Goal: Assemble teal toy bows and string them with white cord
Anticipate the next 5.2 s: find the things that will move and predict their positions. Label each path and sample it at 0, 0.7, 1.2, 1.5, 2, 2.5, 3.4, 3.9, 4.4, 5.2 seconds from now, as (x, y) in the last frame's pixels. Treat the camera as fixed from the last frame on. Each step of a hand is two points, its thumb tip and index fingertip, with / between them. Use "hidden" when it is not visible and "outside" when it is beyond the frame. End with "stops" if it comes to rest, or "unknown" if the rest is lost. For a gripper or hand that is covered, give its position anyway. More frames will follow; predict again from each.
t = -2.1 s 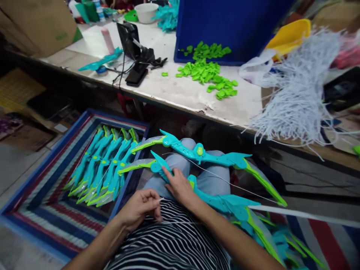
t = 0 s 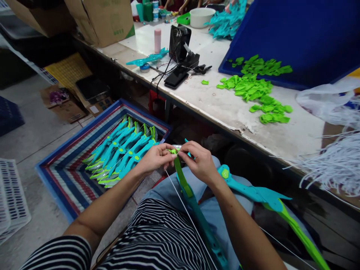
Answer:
teal and green toy bow: (205, 227) (209, 232) (213, 239) (212, 240) (203, 243) (202, 242) (215, 238) stops
teal and green toy bow: (224, 176) (224, 176) (224, 176) (224, 176) (224, 176) (224, 176) (233, 184) (231, 190) (234, 193) (230, 189)
white cord: (188, 215) (204, 230) (206, 231) (204, 233) (174, 228) (166, 227) (162, 216) stops
white cord: (273, 237) (273, 237) (273, 237) (273, 237) (273, 237) (273, 237) (273, 237) (241, 221) (246, 229) (222, 193)
left hand: (181, 155)/(177, 152) (178, 146)/(176, 148) (184, 151)/(178, 153) (177, 152)/(173, 155) (156, 172)/(158, 175) (142, 183)/(147, 181) (194, 163)/(192, 167) (225, 178)/(219, 177) (218, 169)/(207, 173) (184, 126)/(182, 129)
right hand: (178, 152)/(178, 157) (177, 158)/(173, 160) (180, 150)/(174, 144) (177, 153)/(171, 152) (158, 171)/(156, 175) (160, 176)/(159, 177) (219, 182)/(221, 172) (224, 186)/(219, 178) (228, 186)/(220, 179) (228, 186)/(220, 181)

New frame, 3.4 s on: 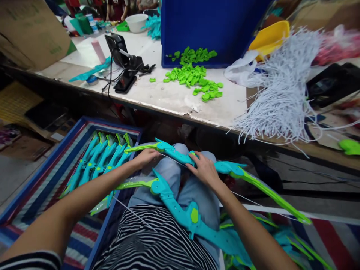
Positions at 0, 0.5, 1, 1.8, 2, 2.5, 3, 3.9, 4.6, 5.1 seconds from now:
teal and green toy bow: (195, 160) (197, 166) (199, 167) (195, 165) (196, 165) (196, 166) (197, 167) (185, 163) stops
white cord: (236, 195) (204, 190) (208, 197) (190, 175) (191, 175) (191, 175) (191, 176) (176, 171) (176, 166) (144, 138)
left hand: (159, 155)/(158, 160) (170, 158)/(173, 159) (162, 153)/(160, 159) (138, 125)/(138, 129) (139, 125)/(139, 129) (138, 124)/(138, 127) (141, 124)/(138, 128) (141, 129)/(141, 128) (144, 133)/(147, 133) (135, 128)/(134, 130)
right hand: (187, 163)/(187, 154) (190, 165)/(186, 160) (192, 164)/(188, 160) (191, 164)/(188, 162) (191, 164)/(188, 162) (191, 164)/(189, 162) (191, 165)/(189, 162) (143, 127)/(141, 125) (166, 100)/(163, 103) (138, 134)/(136, 137)

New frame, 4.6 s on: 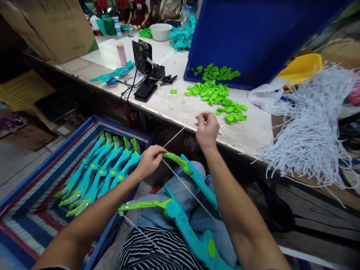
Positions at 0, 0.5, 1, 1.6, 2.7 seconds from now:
teal and green toy bow: (215, 201) (216, 203) (223, 208) (221, 209) (220, 213)
white cord: (188, 187) (157, 151) (159, 147) (159, 150) (168, 183)
left hand: (164, 151)/(168, 152) (155, 144)/(154, 145) (163, 146)/(159, 147) (160, 152)/(159, 150) (153, 159)/(156, 156)
right hand: (193, 120)/(188, 121) (159, 152)/(156, 154) (163, 145)/(158, 146) (161, 149)/(157, 151) (171, 161)/(168, 159)

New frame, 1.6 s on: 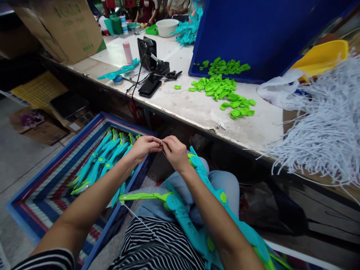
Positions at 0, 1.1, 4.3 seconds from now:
white cord: (161, 143) (169, 175) hidden
left hand: (162, 144)/(160, 143) (155, 151)/(158, 149) unknown
right hand: (163, 142)/(159, 144) (172, 154)/(170, 152) (279, 232)/(275, 228)

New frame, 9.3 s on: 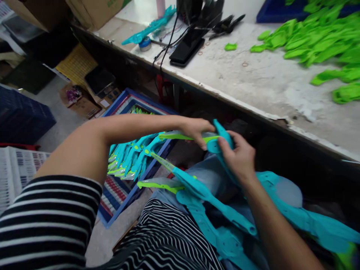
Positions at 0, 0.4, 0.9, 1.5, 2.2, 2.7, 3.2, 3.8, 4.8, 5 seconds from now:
teal and green toy bow: (269, 187) (250, 181) (255, 188) (255, 188) (247, 184) (244, 183) (247, 184) (248, 184) (236, 184) (236, 184)
teal and green toy bow: (225, 210) (225, 210) (220, 229) stops
teal and green toy bow: (225, 241) (225, 241) (213, 248) (192, 222) stops
white cord: hidden hidden hidden hidden hidden outside outside hidden (344, 260) (344, 260)
left hand: (200, 151)/(207, 142) (208, 148)/(205, 141) (208, 227)/(205, 226) outside outside outside outside (307, 242)/(299, 244) (189, 157)/(185, 162) (186, 155)/(185, 156)
right hand: (213, 138)/(215, 133) (234, 178)/(234, 171) (265, 240)/(258, 236) outside outside outside outside outside (350, 91)/(335, 84) outside/(348, 88)

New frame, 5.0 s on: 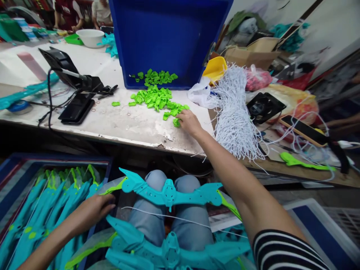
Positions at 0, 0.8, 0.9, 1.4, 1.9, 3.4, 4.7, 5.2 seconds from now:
teal and green toy bow: (169, 195) (172, 195) (173, 193) (172, 195) (171, 196) (173, 190) (176, 191) (164, 202)
white cord: (180, 219) (180, 219) (180, 219) (180, 219) (180, 219) (158, 256) (129, 255) outside
small green plastic cap: (177, 122) (188, 136) (187, 137) (175, 190) (174, 192) hidden hidden hidden
left hand: (114, 203)/(116, 203) (170, 209)/(172, 182) (173, 208)/(172, 180) (174, 180)/(172, 185) (179, 188)/(175, 190) (138, 204)/(144, 213) (91, 181)/(94, 181) (84, 194)/(93, 184)
right hand: (181, 120)/(176, 119) (184, 140)/(187, 138) (183, 140)/(185, 134) (177, 191)/(173, 185) (173, 196)/(173, 188) (145, 189)/(139, 177) (150, 187)/(144, 175) (116, 184)/(111, 178)

